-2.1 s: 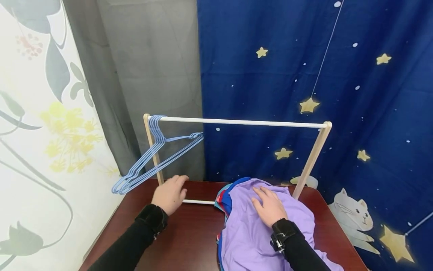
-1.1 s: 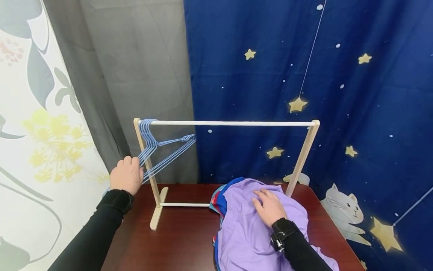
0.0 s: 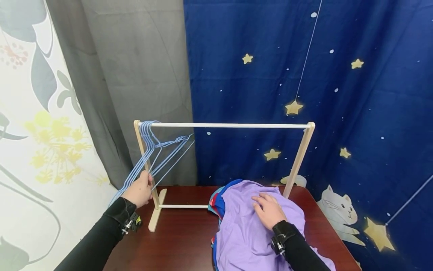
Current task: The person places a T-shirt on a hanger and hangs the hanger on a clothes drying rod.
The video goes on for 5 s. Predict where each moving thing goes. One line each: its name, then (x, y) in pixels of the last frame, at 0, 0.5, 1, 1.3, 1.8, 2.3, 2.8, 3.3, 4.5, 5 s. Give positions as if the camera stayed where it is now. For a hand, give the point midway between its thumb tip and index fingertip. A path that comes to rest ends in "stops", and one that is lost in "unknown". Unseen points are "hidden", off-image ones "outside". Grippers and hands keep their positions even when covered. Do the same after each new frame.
light blue wire hanger: (164, 153) (167, 149) (166, 153) (175, 161) (197, 174) (205, 179) (208, 182) (207, 184) (216, 194) (224, 194)
left hand: (154, 183) (156, 182) (155, 189) (163, 196) (182, 205) (188, 207) (192, 210) (190, 212) (196, 221) (203, 221)
right hand: (257, 201) (257, 202) (258, 205) (257, 206) (244, 202) (228, 203) (228, 204) (241, 192) (266, 180) (255, 180)

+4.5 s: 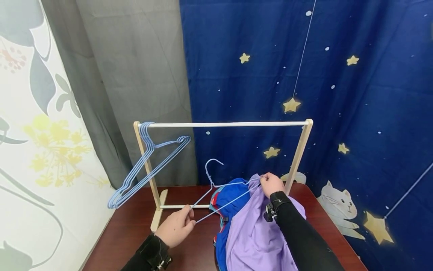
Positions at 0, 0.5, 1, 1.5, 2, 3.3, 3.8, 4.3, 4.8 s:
light blue wire hanger: (216, 193) (225, 193) (229, 190) (235, 188) (241, 185) (251, 187) (253, 188) (255, 185) (255, 184)
left hand: (197, 220) (205, 220) (211, 218) (218, 215) (228, 213) unknown
right hand: (266, 178) (255, 177) (251, 179) (249, 174) (246, 175) (251, 178) (252, 178) (257, 175) (257, 175)

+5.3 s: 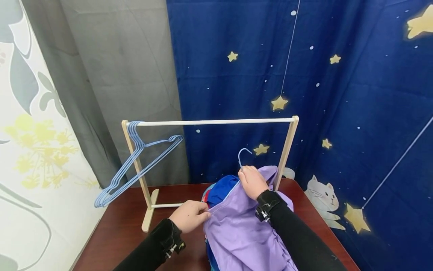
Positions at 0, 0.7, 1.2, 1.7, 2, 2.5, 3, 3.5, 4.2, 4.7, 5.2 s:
light blue wire hanger: (242, 182) (235, 188) (238, 187) (239, 184) (242, 186) (240, 187) (237, 182) (245, 178) (269, 153) (279, 145) (282, 149)
lavender T-shirt: (247, 225) (247, 229) (248, 229) (250, 228) (252, 227) (255, 224) (253, 221) (256, 223) (272, 221) (281, 217) (282, 219)
left hand: (210, 217) (227, 205) (229, 208) (225, 217) (225, 219) (222, 222) (221, 218) (232, 215) (257, 205) (276, 192) (284, 193)
right hand: (243, 174) (235, 183) (239, 181) (249, 172) (258, 173) (268, 166) (267, 165) (251, 170) (270, 144) (282, 135) (283, 141)

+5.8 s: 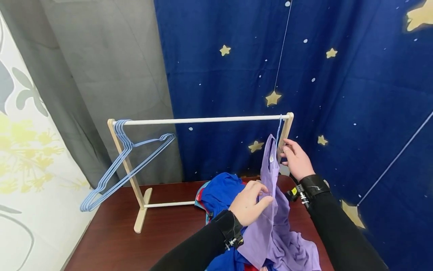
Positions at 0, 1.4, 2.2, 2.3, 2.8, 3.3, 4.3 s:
lavender T-shirt: (276, 218) (273, 209) stops
left hand: (272, 195) (160, 193) (116, 172) (115, 172) (117, 176) (125, 185) (131, 190)
right hand: (288, 142) (237, 191) (243, 196) (243, 196) (244, 198) (241, 202) (241, 205)

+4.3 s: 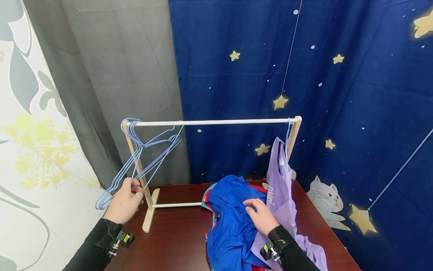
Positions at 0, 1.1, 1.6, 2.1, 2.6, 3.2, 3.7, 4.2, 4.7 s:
light blue wire hanger: (150, 152) (191, 173) (197, 177) (199, 180) (200, 180) (203, 187) (207, 190) (209, 190) (213, 187)
left hand: (143, 188) (177, 205) (183, 207) (185, 210) (185, 210) (184, 215) (188, 217) (192, 218) (197, 215)
right hand: (249, 206) (225, 205) (216, 208) (219, 199) (234, 188) (249, 171) (247, 170) (245, 173) (236, 173)

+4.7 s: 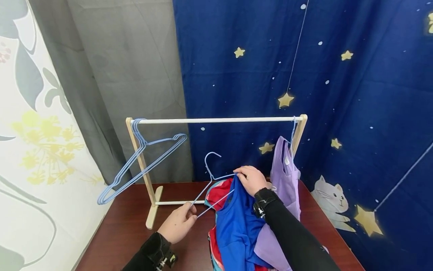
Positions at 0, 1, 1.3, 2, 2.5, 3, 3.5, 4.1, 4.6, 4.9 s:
light blue wire hanger: (216, 187) (228, 183) (229, 183) (237, 182) (242, 180) (244, 181) (244, 183) (239, 185) stops
left hand: (199, 214) (215, 211) (218, 211) (220, 219) (210, 225) (205, 227) (205, 218) (219, 205) (225, 202) (222, 203)
right hand: (239, 173) (227, 177) (229, 176) (238, 171) (243, 169) (244, 170) (244, 173) (238, 177) (235, 177) (238, 175)

